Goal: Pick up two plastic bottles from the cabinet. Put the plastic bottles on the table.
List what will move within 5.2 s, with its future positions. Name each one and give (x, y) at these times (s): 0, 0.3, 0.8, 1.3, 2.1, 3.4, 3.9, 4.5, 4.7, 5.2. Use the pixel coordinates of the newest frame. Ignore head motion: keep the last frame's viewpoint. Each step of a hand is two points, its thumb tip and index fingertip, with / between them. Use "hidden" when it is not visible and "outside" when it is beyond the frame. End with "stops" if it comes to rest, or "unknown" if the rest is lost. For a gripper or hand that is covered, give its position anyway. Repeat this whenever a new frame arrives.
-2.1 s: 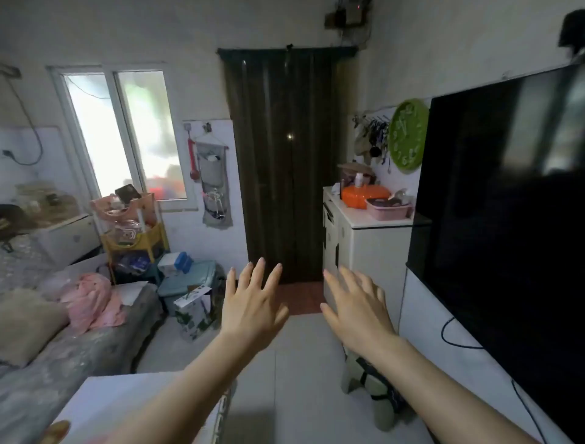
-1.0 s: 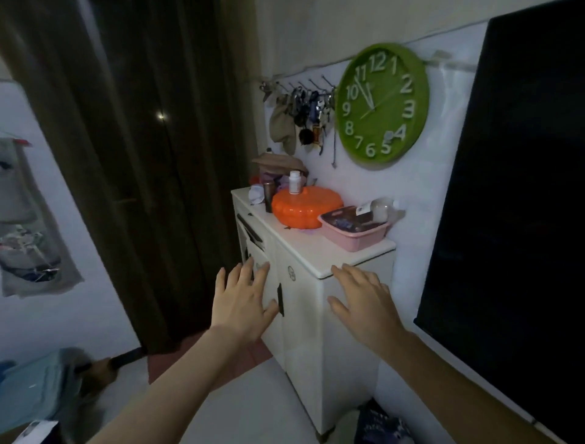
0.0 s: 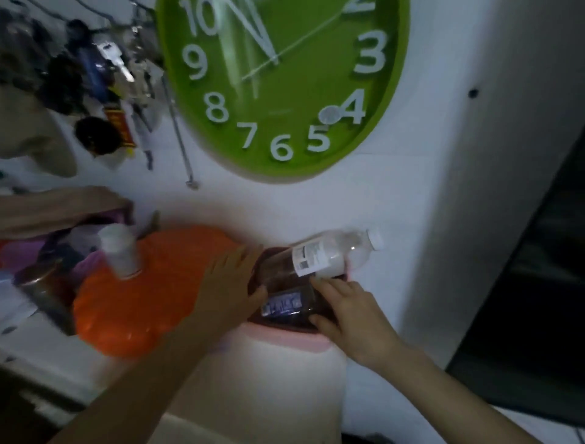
large clear plastic bottle with white label: (311, 258) (311, 258) (311, 241) (265, 221) (376, 287) hidden hidden hidden hidden hidden
small clear plastic bottle with blue label: (285, 305) (285, 305) (283, 307) (284, 307) (447, 408) hidden hidden hidden hidden hidden
white cap of the large bottle: (375, 239) (375, 239) (369, 229) (316, 207) (522, 220) hidden hidden hidden hidden hidden
left hand: (267, 285)/(259, 247) (285, 283)/(295, 234) (294, 269)/(302, 218) (250, 252)/(258, 196) (346, 331)/(372, 251) unknown
right hand: (310, 315)/(309, 274) (296, 310)/(300, 274) (292, 315)/(296, 274) (292, 313)/(297, 282) outside/(517, 406) unknown

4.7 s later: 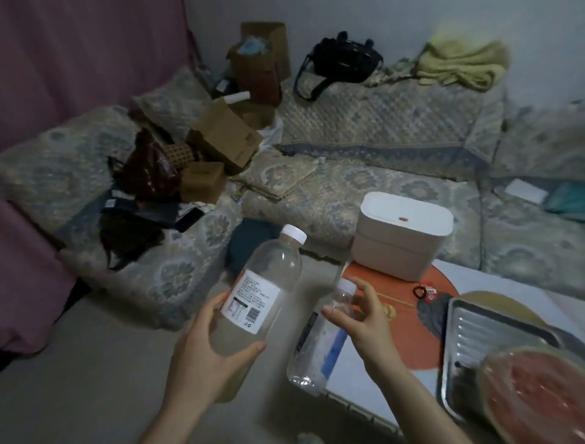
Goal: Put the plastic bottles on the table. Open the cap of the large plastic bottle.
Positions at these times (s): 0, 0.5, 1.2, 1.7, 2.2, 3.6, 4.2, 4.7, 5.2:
large clear plastic bottle with white label: (254, 307) (272, 209) (339, 200) (361, 242) (380, 269) (395, 227) (398, 190) (410, 189) (400, 181)
small clear plastic bottle with blue label: (323, 341) (322, 264) (335, 244) (354, 300) (365, 337) (361, 330) stops
white cap of the large bottle: (294, 234) (318, 180) (383, 202) (402, 256) (419, 289) (425, 259) (418, 224) (429, 207) (412, 199)
left hand: (266, 352)/(237, 298) (267, 237)/(267, 197) (321, 210)/(343, 193) (344, 244)/(366, 237) (361, 272)/(383, 266) (363, 221)/(406, 222) (374, 189)/(423, 185) (382, 188)/(434, 183) (374, 181)/(423, 180)
right hand: (321, 313)/(340, 279) (334, 249)/(360, 242) (350, 240)/(376, 251) (372, 292)/(391, 316) (383, 329)/(398, 352) (428, 256)/(425, 258) (419, 218)/(426, 228) (436, 196)/(434, 212) (415, 191)/(431, 199)

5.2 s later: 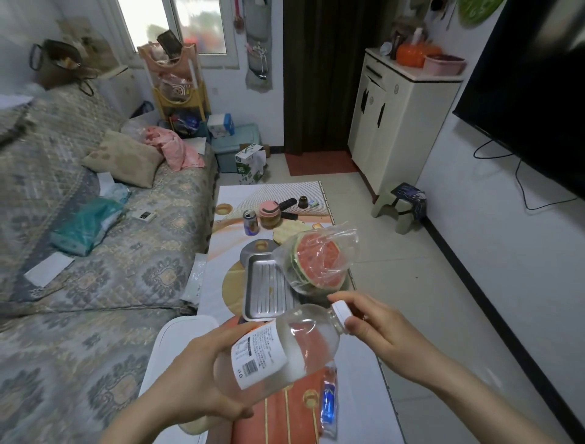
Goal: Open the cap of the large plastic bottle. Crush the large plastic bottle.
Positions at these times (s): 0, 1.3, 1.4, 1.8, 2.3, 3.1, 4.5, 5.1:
large clear plastic bottle with white label: (263, 357) (259, 347) (262, 347) (266, 351) (276, 351) (282, 385) (275, 385) (275, 380)
small clear plastic bottle with blue label: (328, 401) (328, 401) (328, 401) (328, 401) (328, 401) (328, 401) (319, 345) (328, 344)
white cap of the large bottle: (343, 316) (342, 297) (344, 300) (358, 305) (367, 304) (342, 383) (345, 389) (345, 389)
left hand: (251, 415)/(269, 317) (250, 404)/(261, 309) (253, 404)/(264, 308) (256, 409)/(268, 310) (270, 408)/(278, 320) (298, 406)/(275, 385) (295, 397)/(268, 386) (295, 382)/(274, 390)
right hand: (341, 311)/(324, 297) (348, 294)/(332, 266) (342, 294)/(331, 288) (353, 295)/(335, 272) (363, 319)/(356, 290) (336, 389)/(338, 376) (318, 347)/(308, 331) (280, 421)/(292, 382)

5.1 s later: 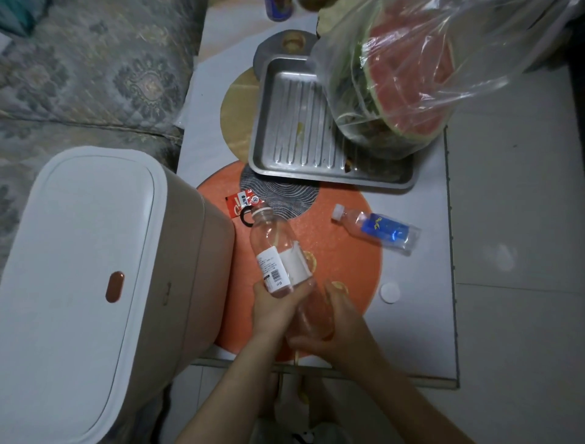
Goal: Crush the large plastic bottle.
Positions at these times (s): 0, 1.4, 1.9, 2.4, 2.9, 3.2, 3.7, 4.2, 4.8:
large clear plastic bottle with white label: (287, 273) (318, 316) (321, 309) (318, 301) (318, 297) (317, 295) (314, 300) (311, 298) (302, 298)
left hand: (319, 285)/(286, 278) (319, 279)/(315, 251) (318, 267)/(311, 241) (315, 256)/(308, 231) (312, 253)/(305, 234) (312, 255)/(307, 238) (311, 248)/(307, 227) (313, 256)/(307, 231) (305, 271)/(300, 246)
right hand: (286, 341)/(314, 279) (325, 268)/(331, 248) (322, 265)/(332, 250) (319, 251)/(327, 241) (316, 247)/(324, 235) (315, 245)/(324, 229) (314, 241)/(321, 217) (319, 270)/(333, 248) (309, 260)/(324, 249)

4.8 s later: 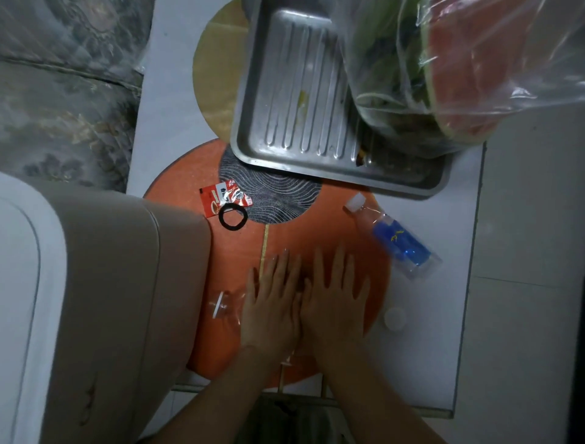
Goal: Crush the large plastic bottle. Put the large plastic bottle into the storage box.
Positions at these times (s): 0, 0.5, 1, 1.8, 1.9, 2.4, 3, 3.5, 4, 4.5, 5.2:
large clear plastic bottle with white label: (292, 325) (291, 321) (286, 313) (293, 334) (294, 335) (300, 392) outside hidden hidden hidden hidden
white cap of the large bottle: (395, 319) (395, 319) (395, 319) (389, 318) (387, 315) (452, 416) hidden hidden hidden hidden hidden
left hand: (297, 292)/(293, 257) (298, 287)/(290, 253) (259, 346)/(225, 335) (292, 332)/(283, 321) (298, 336)/(288, 324) (341, 438)/(325, 418) unknown
right hand: (304, 281)/(321, 261) (302, 280)/(322, 247) (317, 283)/(332, 255) (383, 335)/(395, 300) (385, 328)/(391, 299) (432, 432)/(433, 370) unknown

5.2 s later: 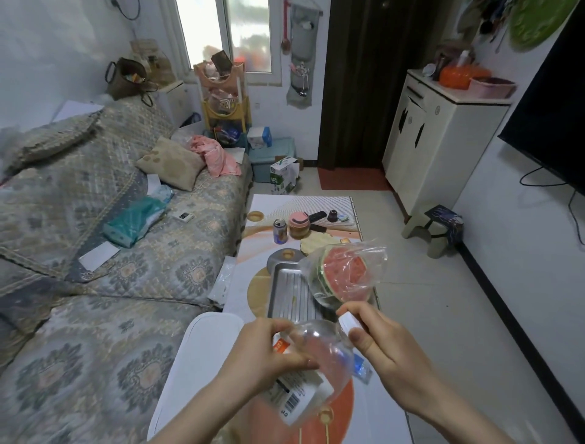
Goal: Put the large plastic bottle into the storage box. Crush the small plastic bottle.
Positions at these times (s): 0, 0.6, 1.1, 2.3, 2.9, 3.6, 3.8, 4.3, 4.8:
large clear plastic bottle with white label: (297, 383) (326, 421) (329, 427) (197, 380) (204, 411) stops
small clear plastic bottle with blue label: (359, 366) (359, 366) (359, 366) (359, 366) (359, 366) (359, 366) (359, 366) (340, 354) (337, 364)
white cap of the large bottle: (350, 325) (358, 390) (371, 401) hidden (206, 395) stops
white hinged storage box lid: (197, 366) (197, 366) (202, 377) (162, 351) (176, 354) (165, 357) stops
left hand: (320, 365)/(309, 348) (234, 394)/(222, 359) (227, 391)/(225, 359) (141, 384)/(146, 354) (157, 391)/(156, 354) (188, 403)/(183, 379) (235, 393)/(232, 373) (314, 376)/(312, 358) (316, 364)/(306, 354)
right hand: (350, 326)/(338, 320) (334, 400)/(334, 376) (346, 407)/(351, 396) (200, 363)/(188, 342) (212, 389)/(210, 361) (334, 389)/(335, 375) (338, 386)/(339, 372) (344, 358)/(347, 340) (329, 362)/(336, 351)

